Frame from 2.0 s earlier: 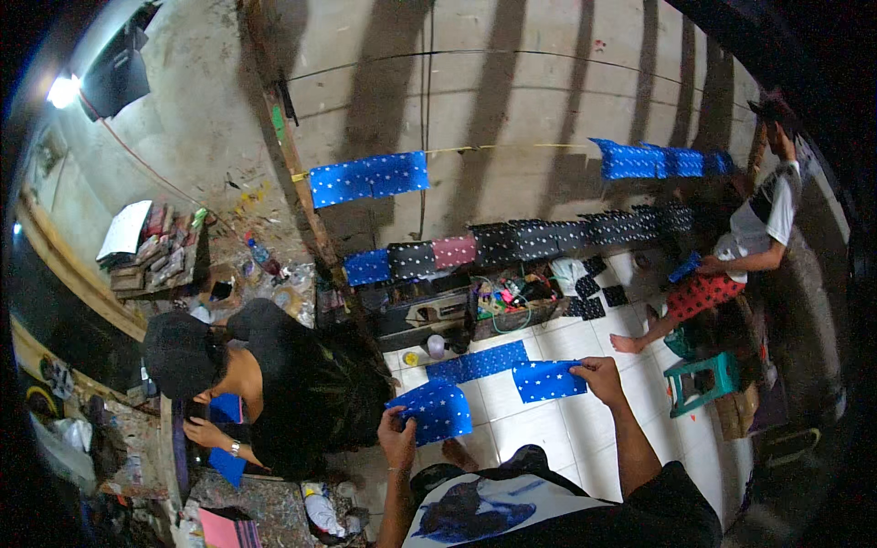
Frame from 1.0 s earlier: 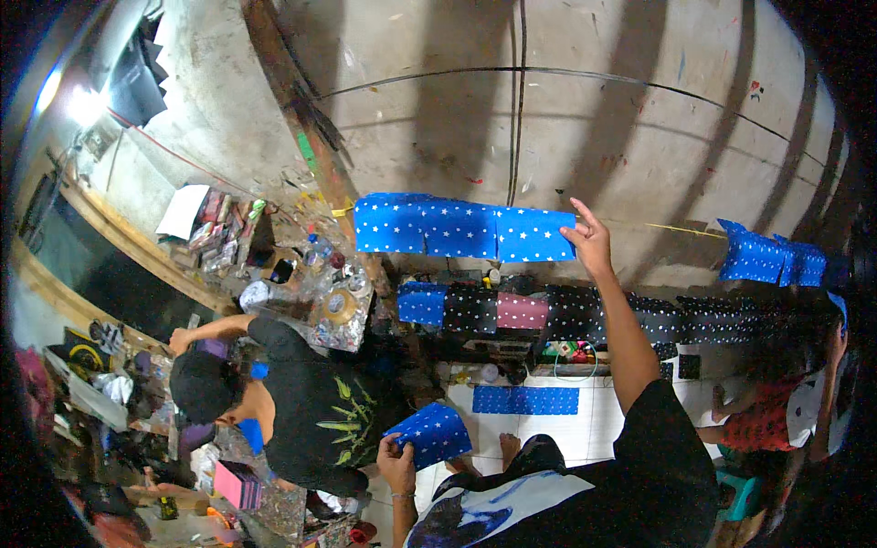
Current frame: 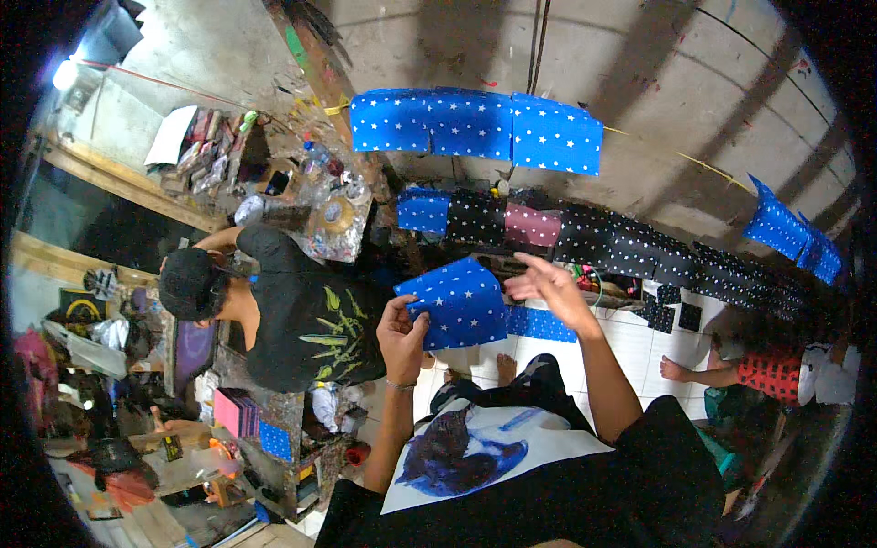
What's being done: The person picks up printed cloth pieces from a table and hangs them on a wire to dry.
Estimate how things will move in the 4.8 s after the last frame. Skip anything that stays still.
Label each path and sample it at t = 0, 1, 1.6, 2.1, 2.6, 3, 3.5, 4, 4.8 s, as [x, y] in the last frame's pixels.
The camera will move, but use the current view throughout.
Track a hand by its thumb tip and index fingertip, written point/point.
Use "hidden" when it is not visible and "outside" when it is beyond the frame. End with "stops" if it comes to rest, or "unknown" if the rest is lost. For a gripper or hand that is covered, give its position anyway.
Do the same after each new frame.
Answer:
blue star-printed cloth piece: [454, 304] [489, 295] [615, 227] [636, 165] [632, 153] [638, 162] [651, 140] [634, 163] [632, 163]
left hand: [425, 316]/[415, 301] [446, 294]/[444, 287] [477, 314]/[463, 284] [439, 339]/[437, 328] [446, 343]/[445, 335] [442, 342]/[442, 334] [443, 341]/[445, 334] stops
right hand: [529, 273]/[518, 256] [530, 286]/[524, 280] [655, 232]/[654, 222] [662, 168]/[668, 142] [660, 167]/[668, 142] [665, 161]/[670, 139] [674, 129]/[677, 107] [660, 157]/[663, 139] [686, 190]/[690, 178]

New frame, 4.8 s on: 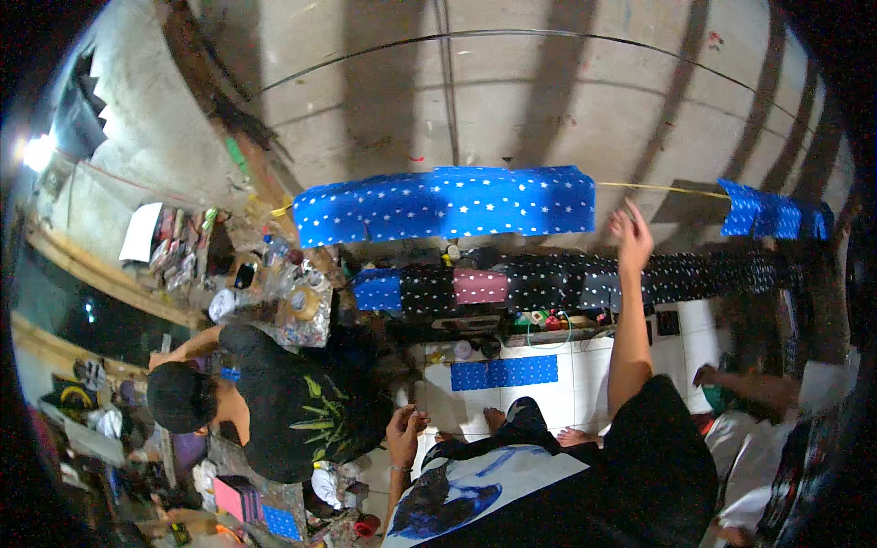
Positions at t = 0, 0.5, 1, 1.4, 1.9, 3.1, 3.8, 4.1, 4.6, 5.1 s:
blue star-printed cloth piece: hidden hidden [267, 497] [267, 497] [281, 521] outside outside outside outside [292, 538]
blue star-printed cloth piece: [281, 522] [281, 522] [281, 522] [281, 522] [281, 522] [281, 522] [281, 522] [281, 522] [281, 522] [303, 528]
left hand: [415, 415]/[416, 409] [431, 514]/[441, 518] outside outside outside outside outside outside outside outside
right hand: [618, 219]/[622, 205] [494, 433]/[489, 429] [448, 450]/[450, 441] [366, 525]/[367, 521] [294, 501]/[292, 497] [255, 547]/[250, 540] outside outside outside [289, 522]/[291, 520]

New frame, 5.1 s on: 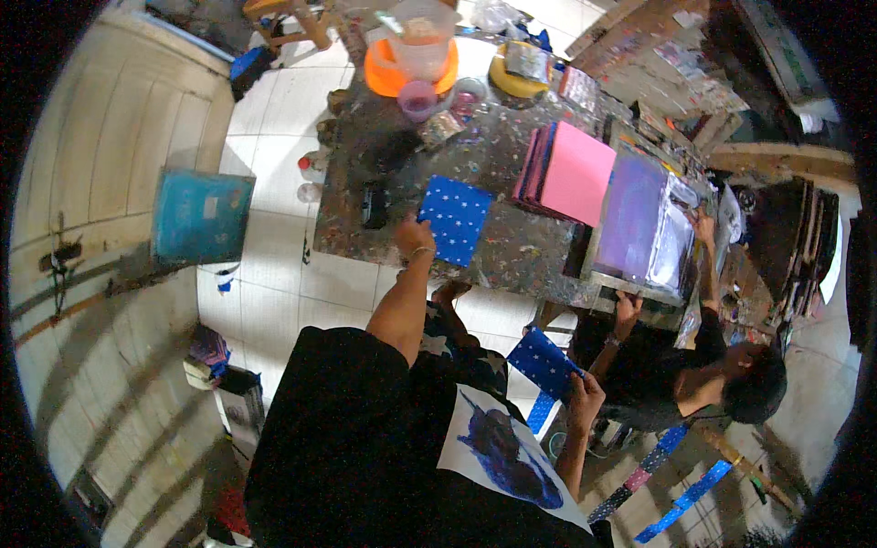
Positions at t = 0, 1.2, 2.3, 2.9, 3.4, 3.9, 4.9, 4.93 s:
blue star-printed cloth piece: [545, 363] [479, 431] [483, 535] outside [632, 540] stops
blue star-printed cloth piece: [454, 219] [526, 371] [576, 488] [614, 494] [599, 513] [604, 530] [602, 538] [601, 538]
left hand: [422, 220]/[411, 217] [513, 370]/[540, 367] [575, 489]/[580, 490] [614, 496]/[622, 494] [597, 517]/[604, 514] [606, 533]/[613, 530] stops
right hand: [575, 375]/[575, 372] [480, 446]/[479, 443] [477, 540]/[477, 539] outside [626, 547]/[632, 547] outside/[613, 546] [599, 546]/[602, 543] [597, 546]/[601, 543]

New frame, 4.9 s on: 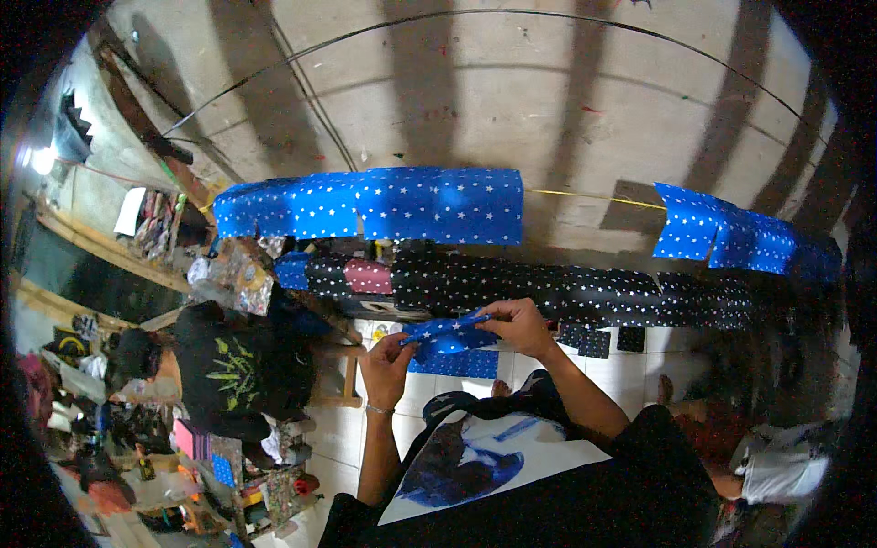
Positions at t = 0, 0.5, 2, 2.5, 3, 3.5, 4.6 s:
blue star-printed cloth piece: [449, 334] [552, 243] [562, 223] stops
blue star-printed cloth piece: hidden hidden hidden [205, 408] [205, 408] [227, 466] [201, 537]
left hand: [412, 346]/[405, 337] [457, 337]/[430, 298] [388, 483]/[389, 482] outside outside outside [187, 543]/[192, 530]
right hand: [483, 329]/[480, 319] [594, 253]/[593, 239] [485, 409]/[488, 407] [345, 456]/[349, 451] [288, 487]/[293, 486] [247, 467]/[247, 468] [190, 535]/[182, 525]

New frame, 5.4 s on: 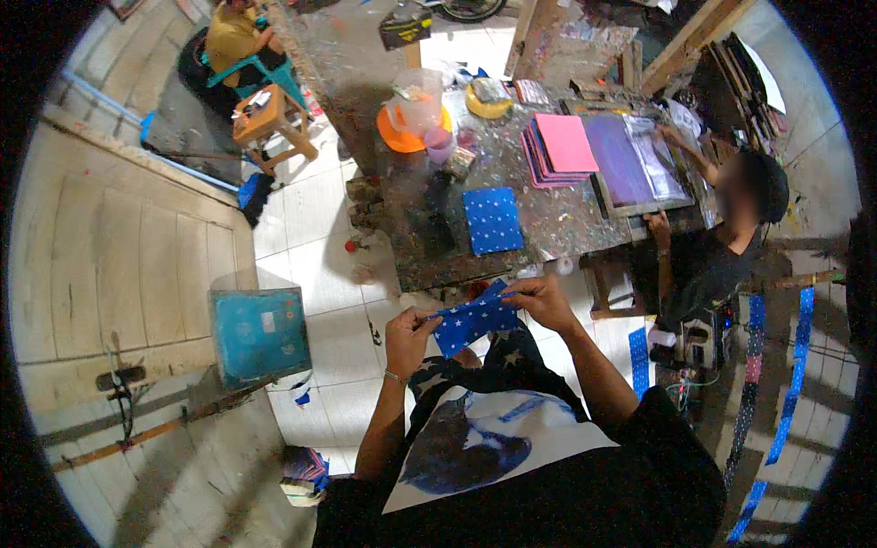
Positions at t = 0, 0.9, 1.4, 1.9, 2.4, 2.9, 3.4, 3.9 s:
blue star-printed cloth piece: [474, 319] [495, 229] [512, 248] [586, 341] [684, 387] [733, 384] [756, 351] [761, 351]
blue star-printed cloth piece: [493, 221] [498, 236] [597, 226] [631, 414] [637, 482] [747, 421] [848, 315] [843, 303]
left hand: [438, 317]/[434, 315] [383, 346]/[357, 328] [454, 259]/[446, 233] [574, 320]/[590, 303] [679, 378]/[687, 368] [728, 374]/[730, 363] [749, 343]/[750, 334] [751, 344]/[750, 336]
right hand: [509, 300]/[504, 295] [516, 238]/[522, 237] [622, 243]/[635, 230] [632, 424]/[638, 418] [638, 494]/[635, 493] [745, 437]/[741, 441] [846, 327]/[851, 327] [842, 317]/[847, 319]

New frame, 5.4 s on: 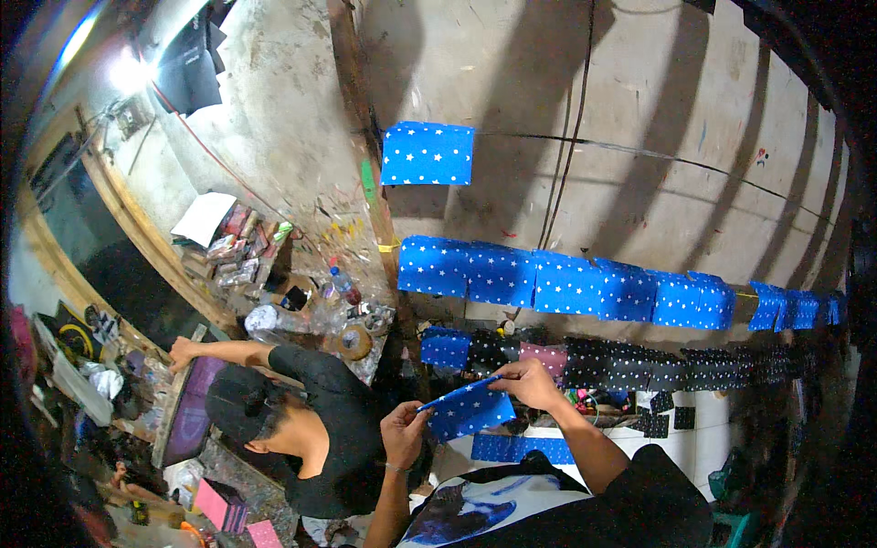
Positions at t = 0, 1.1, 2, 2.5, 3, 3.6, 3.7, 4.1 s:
blue star-printed cloth piece: [469, 410] [516, 162] [523, 159] [527, 178] hidden hidden hidden hidden
pink star-printed cloth piece: [263, 534] [263, 534] [263, 534] [263, 534] [263, 534] outside outside outside
left hand: [429, 411]/[425, 407] [437, 449]/[437, 442] [439, 458]/[437, 451] [407, 533]/[410, 537] outside outside outside outside
right hand: [493, 384]/[490, 379] [546, 150]/[558, 126] [557, 148]/[567, 127] [436, 478]/[439, 478] outside outside outside outside

